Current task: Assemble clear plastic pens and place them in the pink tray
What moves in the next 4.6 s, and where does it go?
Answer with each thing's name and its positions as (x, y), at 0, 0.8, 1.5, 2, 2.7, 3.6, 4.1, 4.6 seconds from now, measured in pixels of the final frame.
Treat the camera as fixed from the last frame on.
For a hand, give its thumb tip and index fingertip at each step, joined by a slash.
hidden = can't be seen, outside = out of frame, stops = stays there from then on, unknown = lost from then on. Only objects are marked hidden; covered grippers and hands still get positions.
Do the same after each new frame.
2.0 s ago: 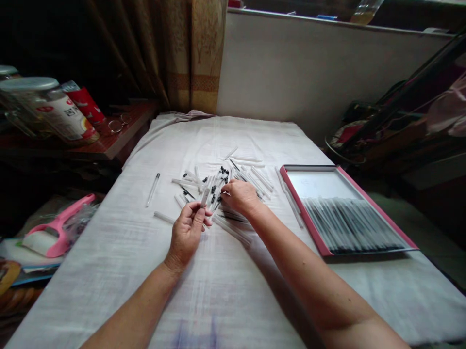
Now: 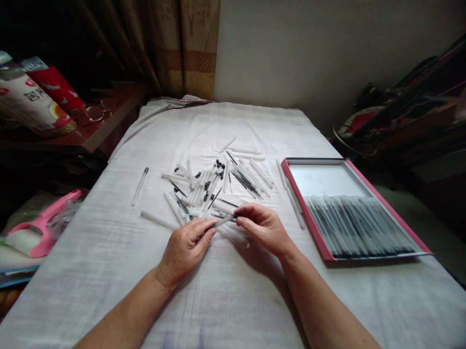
black pen tip: (235, 215) (240, 211) (251, 206) (238, 214) (235, 217) (234, 221) hidden hidden
right hand: (235, 221)/(234, 214) (240, 212)/(238, 213) (249, 208)/(252, 205) (236, 218)/(238, 211) (235, 220)/(234, 216) (236, 223)/(231, 219) (235, 221)/(234, 226) (233, 219)/(233, 227)

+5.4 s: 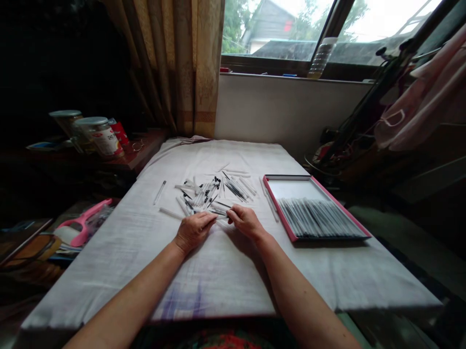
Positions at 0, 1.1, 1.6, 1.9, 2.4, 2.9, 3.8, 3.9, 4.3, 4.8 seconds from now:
clear pen barrel: (217, 217) (215, 214) (207, 199) (199, 198) (194, 204) (202, 206) (211, 211) (211, 212) (213, 214) (213, 216)
clear pen cap with black end: hidden hidden hidden hidden (217, 181) (222, 189) (228, 203) (228, 204) (227, 210) (226, 213)
left hand: (214, 220)/(218, 216) (213, 217)/(215, 214) (206, 194)/(207, 197) (198, 191)/(198, 191) (197, 198)/(203, 200) (205, 205)/(210, 204) (208, 216)/(211, 211) (208, 216)/(212, 211) (210, 218)/(214, 214) (210, 219)/(216, 215)
right hand: (227, 211)/(229, 221) (226, 215)/(227, 222) (228, 200)/(226, 212) (213, 198)/(214, 214) (218, 184)/(215, 183) (224, 190)/(221, 192) (229, 202)/(225, 204) (230, 202)/(225, 204) (228, 210)/(222, 211) (228, 213)/(221, 213)

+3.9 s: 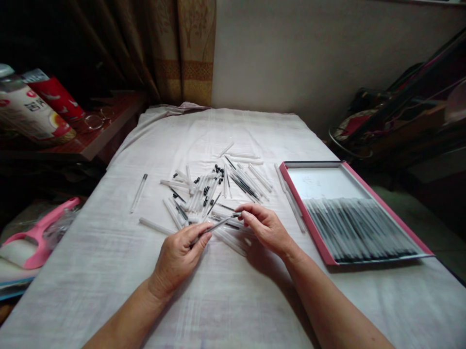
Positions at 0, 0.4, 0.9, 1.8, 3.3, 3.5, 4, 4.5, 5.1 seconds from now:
clear pen barrel: (213, 227) (216, 232) (217, 235) (220, 224) (360, 215) (347, 213) hidden hidden hidden
clear pen cap with black end: (237, 214) (236, 224) (234, 229) (238, 212) hidden hidden hidden hidden hidden
clear pen barrel: hidden hidden hidden hidden hidden hidden hidden (211, 209) (194, 213)
left hand: (208, 235)/(214, 225) (212, 240)/(217, 230) (211, 242)/(220, 233) (214, 232)/(218, 224) (216, 235)/(220, 233) (215, 235)/(221, 234) (212, 230)/(218, 229) (209, 225)/(212, 231) (198, 221)/(202, 222)
right hand: (241, 213)/(233, 213) (238, 225)/(229, 224) (238, 230)/(227, 228) (229, 219)/(229, 216) (345, 190)/(337, 187) (334, 193)/(328, 192) (250, 182)/(251, 186) (226, 188)/(228, 191) (224, 217)/(223, 220)

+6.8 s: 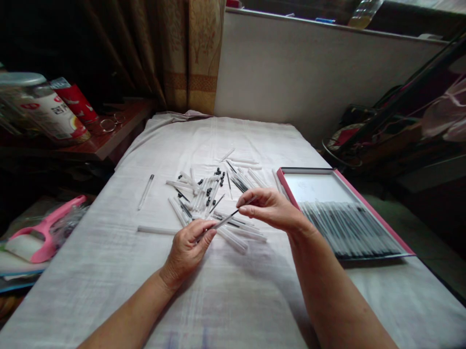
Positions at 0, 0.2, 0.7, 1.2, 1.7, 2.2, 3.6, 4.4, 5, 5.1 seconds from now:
clear pen barrel: (214, 228) (205, 214) (202, 210) (213, 223) (220, 229) (223, 227) (222, 228) (222, 229) (220, 227) (219, 226)
black pen tip: hidden hidden (215, 200) (234, 210) (247, 213) (240, 214) (238, 222) stops
left hand: (215, 232)/(220, 226) (204, 221)/(207, 216) (203, 217)/(206, 215) (213, 229)/(215, 223) (217, 235)/(221, 229) (217, 235)/(221, 230) (217, 235)/(222, 229) (218, 235)/(223, 229) (216, 233)/(220, 227) (215, 231)/(215, 225)
right hand: (239, 213)/(237, 209) (230, 204)/(221, 199) (216, 202)/(217, 203) (234, 212)/(231, 205) (248, 214)/(246, 210) (241, 215)/(240, 214) (239, 224)/(237, 227) (240, 224)/(235, 223) (237, 224)/(236, 228) (239, 221)/(238, 224)

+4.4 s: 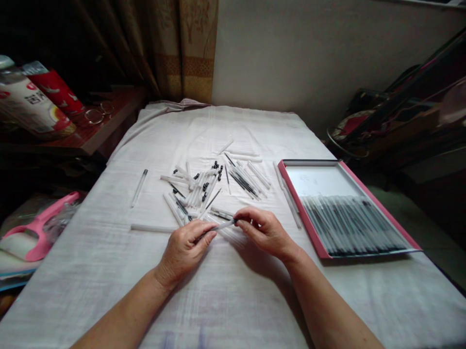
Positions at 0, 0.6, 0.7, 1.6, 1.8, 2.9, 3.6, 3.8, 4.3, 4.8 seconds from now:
clear pen barrel: (218, 227) (216, 226) (215, 225) (180, 204) (183, 203) (228, 222) (234, 221) (236, 214) (353, 196) (360, 217)
clear pen cap with black end: hidden hidden hidden hidden (201, 196) (242, 215) (244, 217) (247, 208) (369, 167) hidden
left hand: (214, 233)/(219, 227) (212, 232)/(216, 225) (210, 230)/(211, 223) (183, 205)/(188, 211) (185, 206)/(192, 211) (224, 228)/(231, 221) (228, 227)/(234, 223) (228, 223)/(233, 219) stops
right hand: (238, 222)/(232, 220) (234, 222)/(233, 226) (236, 219)/(235, 222) (200, 204)/(197, 197) (200, 204)/(200, 201) (243, 216)/(240, 216) (241, 216)/(240, 219) (241, 212)/(240, 213) (363, 164)/(361, 159) (341, 195)/(339, 192)

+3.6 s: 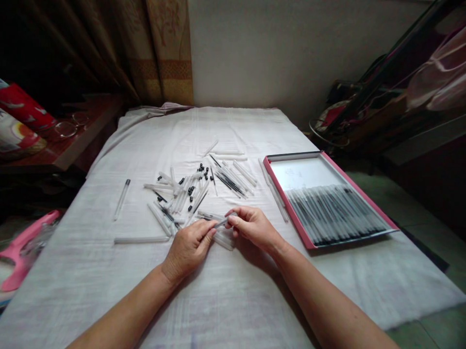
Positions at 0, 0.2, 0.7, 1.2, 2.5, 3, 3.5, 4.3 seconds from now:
clear pen barrel: (220, 224) (221, 217) (330, 187) (342, 206) hidden hidden hidden hidden
clear pen cap with black end: (229, 219) (231, 209) (341, 158) hidden hidden hidden hidden hidden
clear pen barrel: hidden hidden hidden hidden (226, 183) (203, 207) (195, 206) (194, 211)
left hand: (214, 231)/(221, 225) (214, 227)/(220, 221) (213, 229)/(218, 220) (213, 228)/(219, 222) (206, 229)/(213, 218) (195, 218)/(198, 210) (191, 218)/(195, 209) (191, 217)/(195, 209)
right hand: (225, 218)/(226, 221) (223, 215)/(224, 216) (335, 156)/(334, 151) (324, 185)/(322, 183) (239, 185)/(236, 186) (214, 184)/(213, 188) unknown

